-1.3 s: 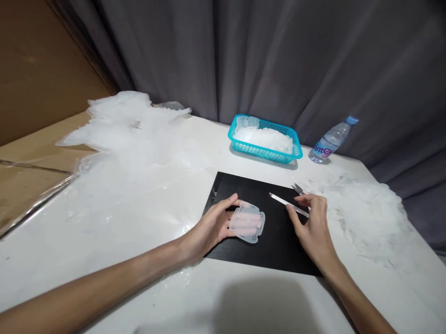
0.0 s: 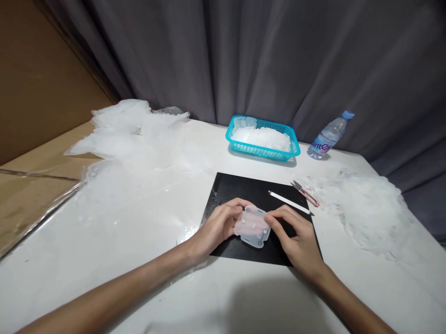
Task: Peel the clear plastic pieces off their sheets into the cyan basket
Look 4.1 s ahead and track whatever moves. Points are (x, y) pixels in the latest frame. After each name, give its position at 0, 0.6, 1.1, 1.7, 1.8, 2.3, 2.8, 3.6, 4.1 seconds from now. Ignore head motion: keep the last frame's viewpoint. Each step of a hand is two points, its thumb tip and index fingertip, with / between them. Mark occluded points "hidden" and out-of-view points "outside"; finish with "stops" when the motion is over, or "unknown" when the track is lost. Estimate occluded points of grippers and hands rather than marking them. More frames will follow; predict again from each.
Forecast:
clear plastic piece: (252, 226) (257, 224) (262, 230) (269, 218) (268, 218) (268, 207) (279, 132) hidden hidden
sheet of molded plastic pieces: hidden hidden hidden hidden hidden (135, 168) (135, 168) (133, 173) (169, 178)
left hand: (246, 207)/(255, 212) (252, 209)/(252, 217) (260, 227)/(248, 218) (229, 180)/(221, 194) (215, 170)/(211, 189) (199, 173)/(189, 165) (194, 173)/(186, 169) (181, 169)/(185, 173) (220, 180)/(218, 184)
right hand: (270, 218)/(266, 224) (272, 215)/(271, 224) (278, 216)/(277, 228) (283, 214)/(280, 224) (285, 213)/(281, 223) (285, 198)/(277, 206) (288, 118)/(284, 125) (283, 190)/(283, 188) (294, 200)/(293, 206)

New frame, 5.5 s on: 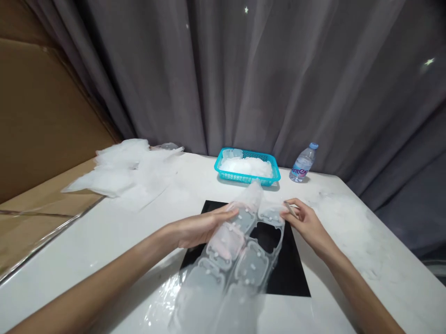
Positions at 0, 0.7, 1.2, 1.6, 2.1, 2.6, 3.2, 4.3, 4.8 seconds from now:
white craft knife: (291, 211) (241, 286) (260, 308) (275, 311) (253, 247) (263, 246) (265, 256) (278, 269) (275, 262)
sheet of molded plastic pieces: (233, 260) (233, 253) (245, 264) (247, 264) (246, 263) (249, 265) stops
clear plastic piece: hidden hidden hidden hidden (181, 194) (228, 222) (243, 240) (254, 248) (248, 245)
clear plastic piece: (271, 213) (261, 217) (257, 219) (259, 225) (259, 222) stops
left hand: (241, 213)/(247, 210) (222, 247)/(222, 221) unknown
right hand: (280, 213)/(283, 212) (248, 281)/(241, 280) (258, 310)/(257, 305) (270, 303)/(267, 322) (255, 251)/(250, 236) (266, 235)/(261, 231) (256, 242)/(259, 248) (266, 246)/(262, 245) (259, 248)/(258, 246)

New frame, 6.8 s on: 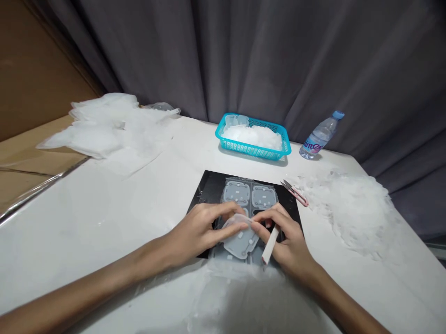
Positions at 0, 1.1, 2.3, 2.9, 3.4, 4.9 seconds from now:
white craft knife: (270, 245) (274, 246) (283, 238) (281, 222) (280, 224) (280, 245)
clear plastic piece: (240, 237) (247, 228) (245, 219) (241, 211) (240, 210) (244, 205)
left hand: (246, 225)/(244, 222) (237, 221)/(242, 222) (242, 217)/(238, 211) (239, 207)/(238, 205) (239, 206)/(236, 205) (242, 210)/(242, 205)
right hand: (255, 224)/(253, 226) (257, 224)/(254, 224) (262, 216)/(261, 220) (283, 201)/(278, 185) (271, 208)/(274, 218) (264, 218)/(261, 222)

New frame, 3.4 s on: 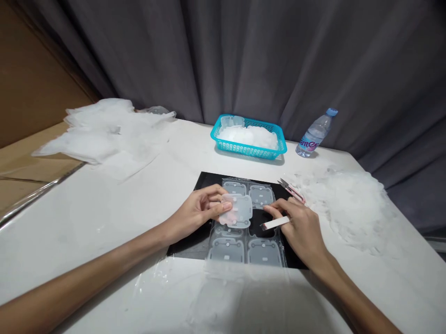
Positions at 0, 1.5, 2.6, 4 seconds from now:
white craft knife: (277, 223) (276, 244) (269, 253) (266, 227)
clear plastic piece: (236, 211) (239, 206) (237, 222) (253, 149)
left hand: (234, 206)/(231, 205) (237, 210)/(238, 205) (242, 226)/(239, 223) (256, 149)/(257, 148)
right hand: (268, 207)/(271, 217) (259, 217)/(257, 221) (258, 222)/(258, 224) (262, 205)/(261, 212)

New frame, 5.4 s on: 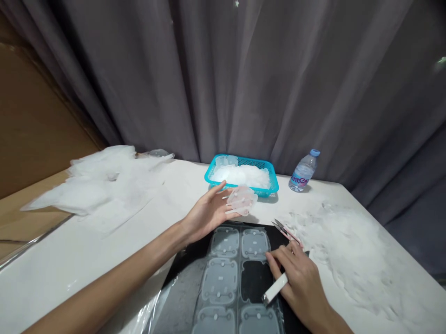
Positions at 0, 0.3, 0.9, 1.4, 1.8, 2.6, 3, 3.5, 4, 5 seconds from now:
white craft knife: (277, 287) (278, 282) (297, 277) (315, 269) (304, 264) (299, 268) (299, 273) (300, 279) (301, 281) (295, 288)
clear plastic piece: (241, 200) (225, 175) hidden hidden hidden hidden hidden hidden hidden hidden
left hand: (228, 182)/(246, 190) (221, 163)/(231, 167) (251, 221)/(252, 216) (244, 258)/(252, 254) (239, 262)/(261, 259) (242, 270)/(260, 261) (244, 270)/(261, 262) stops
right hand: (271, 256)/(271, 266) (273, 251)/(274, 264) (290, 245)/(281, 240) (280, 248)/(272, 255) (270, 260)/(270, 259) (271, 264)/(270, 266) (270, 265)/(267, 266) (271, 263)/(268, 270) (272, 267)/(267, 269) (268, 258)/(261, 249)

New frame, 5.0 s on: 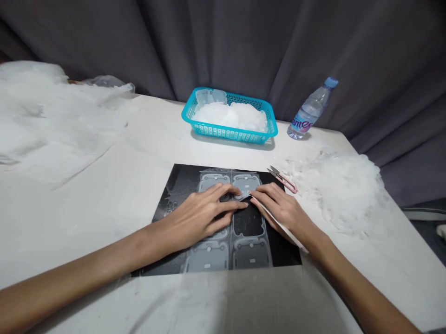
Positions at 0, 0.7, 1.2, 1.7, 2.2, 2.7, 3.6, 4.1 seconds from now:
white craft knife: (282, 226) (290, 236) (275, 215) (269, 223) (268, 223) (268, 220) (276, 209) (285, 220)
clear plastic piece: (246, 186) (250, 185) (246, 188) (246, 182) (245, 178) (245, 179) (238, 183) (237, 180)
left hand: (232, 212)/(248, 207) (248, 190)/(242, 176) (241, 199)/(234, 187) (250, 199)/(242, 196) (252, 191)/(240, 195) (251, 191)/(241, 196) (242, 194)/(233, 199) (236, 194)/(237, 196)
right hand: (256, 203)/(248, 195) (259, 208)/(245, 199) (264, 195)/(264, 180) (248, 200)/(253, 209) (251, 198)/(259, 212) (251, 197)/(257, 208) (255, 194)/(254, 199) (258, 199)/(259, 204)

